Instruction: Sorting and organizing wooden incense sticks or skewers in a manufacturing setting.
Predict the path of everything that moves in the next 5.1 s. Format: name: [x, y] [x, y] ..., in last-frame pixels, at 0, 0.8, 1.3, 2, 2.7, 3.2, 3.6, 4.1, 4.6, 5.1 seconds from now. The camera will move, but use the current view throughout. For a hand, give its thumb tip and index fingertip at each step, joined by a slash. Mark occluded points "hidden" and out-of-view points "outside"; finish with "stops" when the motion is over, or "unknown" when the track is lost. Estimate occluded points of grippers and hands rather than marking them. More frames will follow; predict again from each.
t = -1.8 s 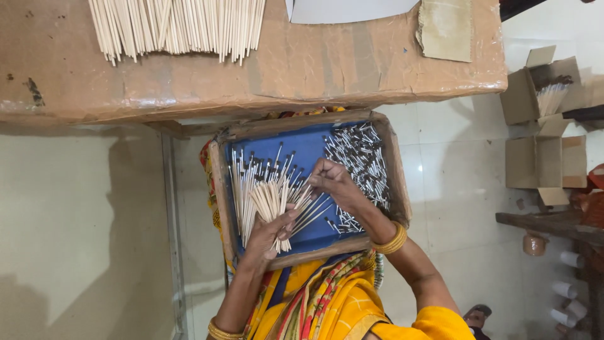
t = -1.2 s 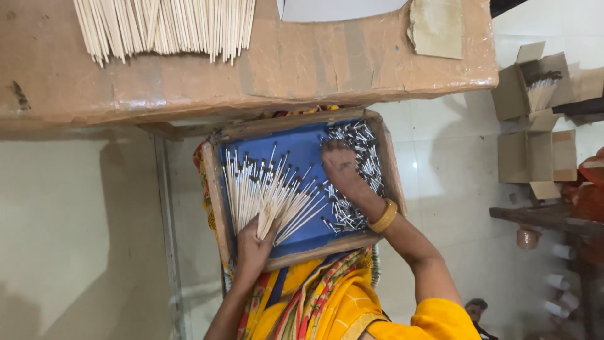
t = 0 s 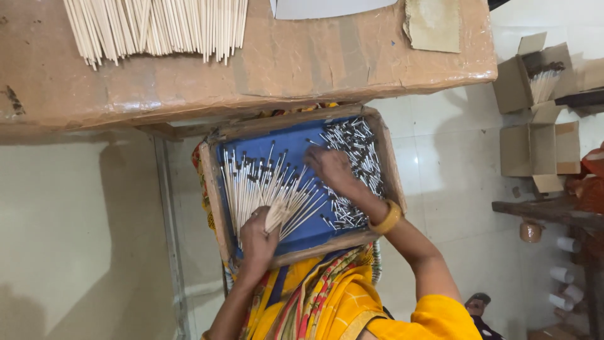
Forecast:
bundle of plain wooden sticks: [275, 217] [274, 211] [267, 214] [271, 203] [269, 207] [279, 200] [284, 204] [266, 212] [262, 206] [272, 200]
left hand: [279, 221]/[277, 209] [294, 211]/[295, 204] [275, 224]/[274, 212] [286, 206]/[290, 197] [280, 215]/[282, 209] [283, 211]/[274, 200] [279, 213]/[281, 195] [269, 222]/[267, 211] [278, 206]/[279, 194] [289, 201]/[293, 193]
right hand: [309, 160]/[310, 156] [311, 177]/[313, 179] [319, 151]/[319, 148] [310, 167]/[310, 170] [310, 250]/[300, 260] [326, 300]/[343, 330] [329, 156]/[330, 143] [320, 166]/[317, 155] [322, 140]/[319, 135] [317, 165]/[314, 165]

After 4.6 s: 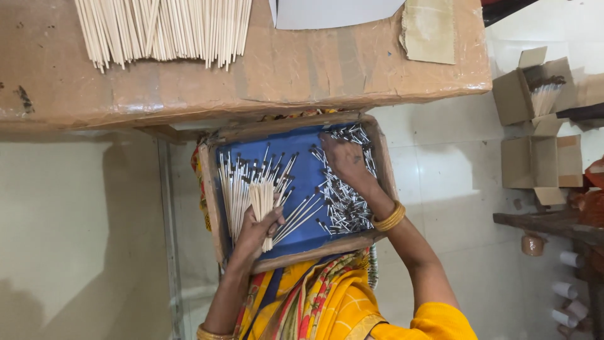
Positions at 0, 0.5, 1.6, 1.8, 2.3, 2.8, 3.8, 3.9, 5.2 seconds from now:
bundle of plain wooden sticks: [263, 208] [274, 203] [262, 215] [264, 208] [280, 202] [268, 215] [283, 210] [282, 210] [277, 202]
left hand: [279, 208]/[280, 197] [291, 204]/[294, 196] [272, 221]/[274, 214] [282, 210]/[281, 211] [295, 207]/[300, 203] [274, 220]/[273, 212] [285, 215]/[285, 205] [280, 216]/[279, 205] [295, 202]/[298, 198]
right hand: [325, 145]/[322, 139] [319, 169]/[316, 169] [321, 162]/[315, 151] [322, 149]/[319, 143] [318, 171]/[319, 173] [318, 163]/[310, 150] [302, 177]/[301, 181] [300, 174]/[301, 176] [316, 170]/[317, 172]

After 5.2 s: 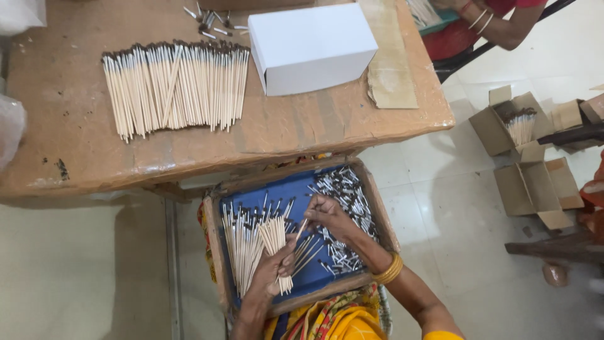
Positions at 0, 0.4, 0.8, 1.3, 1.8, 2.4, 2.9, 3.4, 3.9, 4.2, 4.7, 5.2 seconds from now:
bundle of plain wooden sticks: [276, 246] [278, 253] [265, 251] [271, 247] [276, 252] [270, 248] [275, 248] [273, 249] [283, 259] [261, 258] [270, 248] [271, 246]
left hand: [292, 244]/[295, 240] [278, 260]/[277, 248] [276, 252]/[280, 250] [288, 248]/[292, 243] [273, 262]/[272, 249] [283, 248]/[287, 239] [289, 248]/[294, 243] [288, 245]/[292, 242] [276, 265]/[277, 251] [270, 261]/[272, 258] [284, 248]/[289, 242] [291, 252]/[292, 247]
right hand: [308, 212]/[310, 213] [303, 212]/[305, 212] [305, 201]/[306, 196] [307, 211]/[308, 212] [303, 204]/[303, 200] [304, 206]/[304, 208] [310, 210]/[313, 214] [312, 211]/[313, 214] [300, 221]/[302, 226] [317, 198]/[313, 192] [307, 211]/[306, 211] [304, 220]/[306, 223]

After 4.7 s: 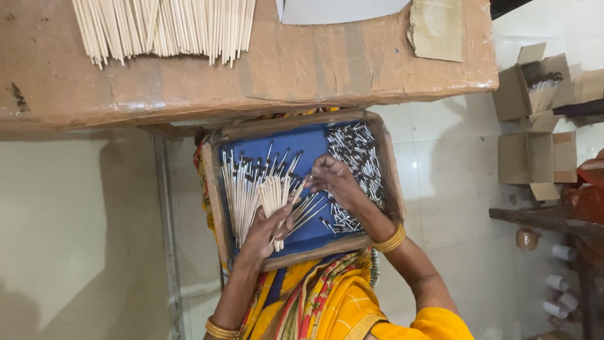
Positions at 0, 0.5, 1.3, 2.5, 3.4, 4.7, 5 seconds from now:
bundle of plain wooden sticks: [274, 205] [274, 203] [260, 209] [278, 203] [263, 207] [268, 209] [262, 209]
left hand: [288, 207]/[294, 201] [296, 211]/[296, 205] [269, 220]/[270, 213] [299, 207]/[301, 202] [277, 210]/[278, 205] [273, 217]/[273, 209] [278, 211]/[277, 213]
right hand: [316, 169]/[315, 169] [311, 179]/[313, 181] [318, 145]/[319, 142] [317, 177]/[318, 179] [321, 144]/[324, 141] [314, 159]/[310, 149] [302, 162]/[303, 161]

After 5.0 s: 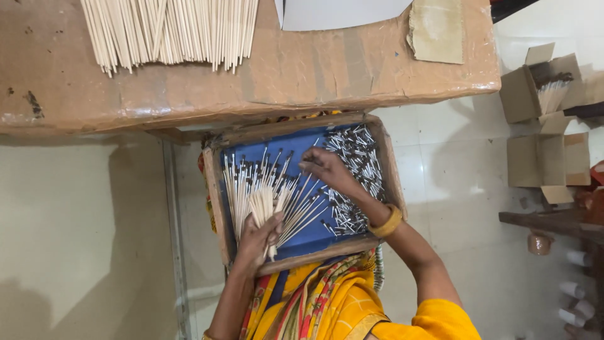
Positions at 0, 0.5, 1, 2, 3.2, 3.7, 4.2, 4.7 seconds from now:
bundle of plain wooden sticks: [264, 212] [275, 209] [263, 207] [270, 214] [291, 212] [267, 209] [266, 210] [283, 202]
left hand: [280, 214]/[279, 216] [294, 213]/[293, 212] [273, 215]/[275, 201] [273, 217]/[272, 206] [285, 220]/[288, 203] [275, 217]/[278, 211] [283, 213]/[283, 210] [297, 204]/[300, 202]
right hand: [303, 165]/[304, 164] [308, 182]/[308, 184] [309, 152]/[306, 143] [323, 164]/[320, 158] [304, 183]/[305, 187] [325, 152]/[326, 147] [324, 153]/[326, 148] [323, 168]/[322, 171]

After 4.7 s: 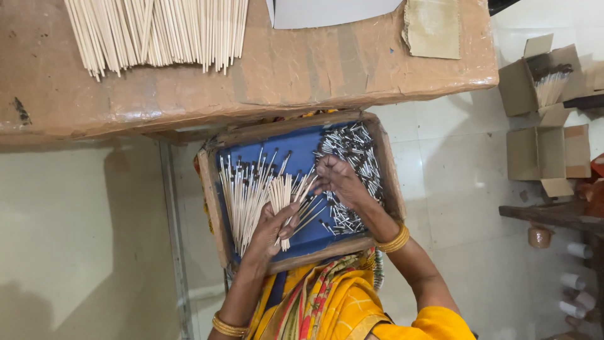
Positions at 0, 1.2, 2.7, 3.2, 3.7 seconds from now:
bundle of plain wooden sticks: [281, 203] [274, 209] [296, 205] [279, 204] [285, 206]
right hand: [321, 168]/[321, 171] [316, 163]/[315, 165] [321, 162]/[316, 153] [318, 164]/[317, 167] [310, 182]/[311, 186]

